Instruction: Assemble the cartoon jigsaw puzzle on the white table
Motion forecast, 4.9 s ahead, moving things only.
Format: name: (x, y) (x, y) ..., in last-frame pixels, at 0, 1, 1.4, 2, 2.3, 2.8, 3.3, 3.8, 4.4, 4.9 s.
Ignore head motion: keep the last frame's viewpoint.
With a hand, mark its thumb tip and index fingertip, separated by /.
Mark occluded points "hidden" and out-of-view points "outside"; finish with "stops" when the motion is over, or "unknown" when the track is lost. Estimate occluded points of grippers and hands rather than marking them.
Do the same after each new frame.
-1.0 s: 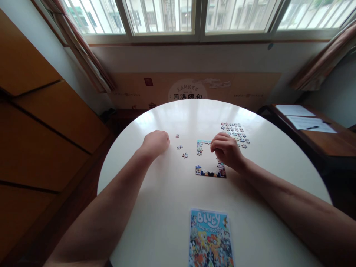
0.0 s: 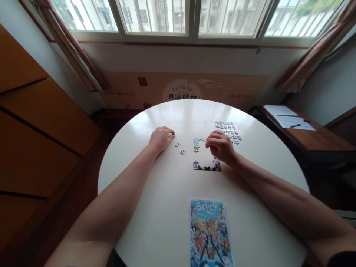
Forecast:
small colorful jigsaw piece: (174, 135) (198, 140) (201, 145) (201, 146) (198, 149) (194, 152) stops
left hand: (173, 135)/(174, 135) (195, 139)/(195, 136) (199, 144)/(198, 142) (199, 147)/(199, 146) (186, 143)/(193, 144) (188, 151)/(196, 153) (191, 150)/(196, 154) (186, 147)/(194, 150) (180, 142)/(187, 147) (176, 140)/(181, 143)
right hand: (211, 143)/(209, 151) (214, 148)/(204, 145) (207, 148)/(207, 136) (205, 147)/(202, 149) (204, 149)/(200, 152) (199, 154)/(195, 156) (198, 154)/(194, 156) (201, 154)/(194, 156) (211, 149)/(202, 151) (219, 151)/(212, 159)

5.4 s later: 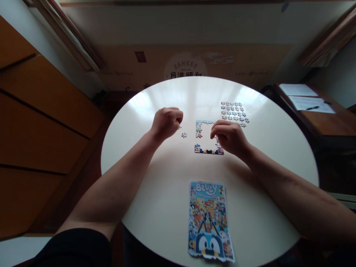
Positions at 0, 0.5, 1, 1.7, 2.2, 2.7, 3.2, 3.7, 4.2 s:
small dark blue jigsaw piece: (180, 127) (180, 127) (180, 127) (176, 127) (176, 122) (198, 123) (202, 125) (202, 128) (204, 129)
left hand: (174, 122)/(177, 128) (167, 118)/(169, 121) (171, 127)/(173, 129) (174, 128)/(174, 130) (175, 124)/(180, 123) (199, 124)/(194, 125) (203, 128)/(196, 130) (201, 131)/(197, 132) (199, 128)/(197, 129)
right hand: (222, 132)/(213, 142) (224, 132)/(215, 142) (223, 133)/(215, 142) (220, 132)/(215, 143) (220, 133)/(215, 143) (215, 130)/(205, 129) (208, 129)/(206, 130) (208, 129)/(205, 131) (209, 131)/(207, 132)

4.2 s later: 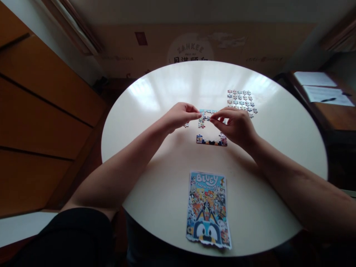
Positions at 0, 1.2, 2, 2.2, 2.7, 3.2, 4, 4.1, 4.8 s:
small dark blue jigsaw piece: (206, 118) (206, 124) (194, 130) (187, 136) stops
small multicolored jigsaw piece: (186, 125) (186, 125) (186, 125) (186, 125) (185, 124) (193, 113) (205, 115) (204, 116) (202, 118)
left hand: (201, 116)/(199, 118) (183, 120)/(176, 124) (177, 120)/(181, 119) (180, 123)/(184, 120) (183, 126)/(186, 125) (195, 117)/(189, 115) (205, 119)/(202, 122) (205, 120)/(202, 122) (194, 118)/(198, 116)
right hand: (212, 120)/(210, 122) (210, 123)/(209, 126) (199, 129)/(199, 133) (195, 132)/(194, 136) (206, 125)/(203, 128) (209, 121)/(204, 123) (211, 117)/(207, 117) (209, 118)/(206, 119) (208, 120)/(204, 120)

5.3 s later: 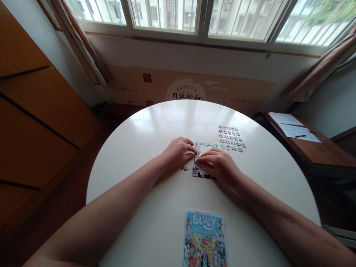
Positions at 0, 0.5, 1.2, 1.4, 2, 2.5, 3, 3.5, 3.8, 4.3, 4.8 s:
small dark blue jigsaw piece: (185, 168) (185, 168) (185, 168) (185, 168) (185, 169) (192, 164) (196, 163) stops
left hand: (194, 155)/(197, 156) (195, 155)/(197, 156) (191, 153)/(194, 152) (181, 160)/(182, 161) (180, 170)/(184, 171) (186, 164)/(191, 166) (196, 163)/(196, 163) (193, 165)/(199, 156) (194, 172)/(199, 160) stops

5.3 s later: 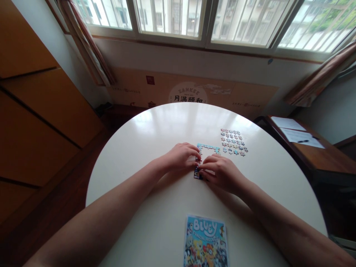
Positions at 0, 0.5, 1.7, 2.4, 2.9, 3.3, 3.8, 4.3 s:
right hand: (202, 171)/(200, 175) (201, 173)/(197, 175) (199, 178)/(197, 178) stops

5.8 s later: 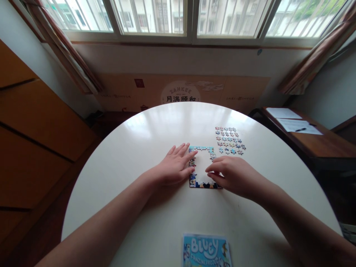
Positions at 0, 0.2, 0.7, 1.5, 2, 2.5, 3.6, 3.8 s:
left hand: (194, 168)/(196, 152) (190, 163)/(191, 148) (195, 171)/(194, 152) (196, 173)/(195, 152) (196, 171)/(194, 151) (198, 169)/(197, 150) (185, 146)/(185, 138) (180, 142)/(185, 145)
right hand: (211, 174)/(208, 178) (209, 172)/(205, 176) (201, 180)/(198, 183) (222, 151)/(217, 152) (220, 158)/(214, 155) (221, 162)/(216, 158) (219, 160)/(214, 159) (248, 131)/(243, 130)

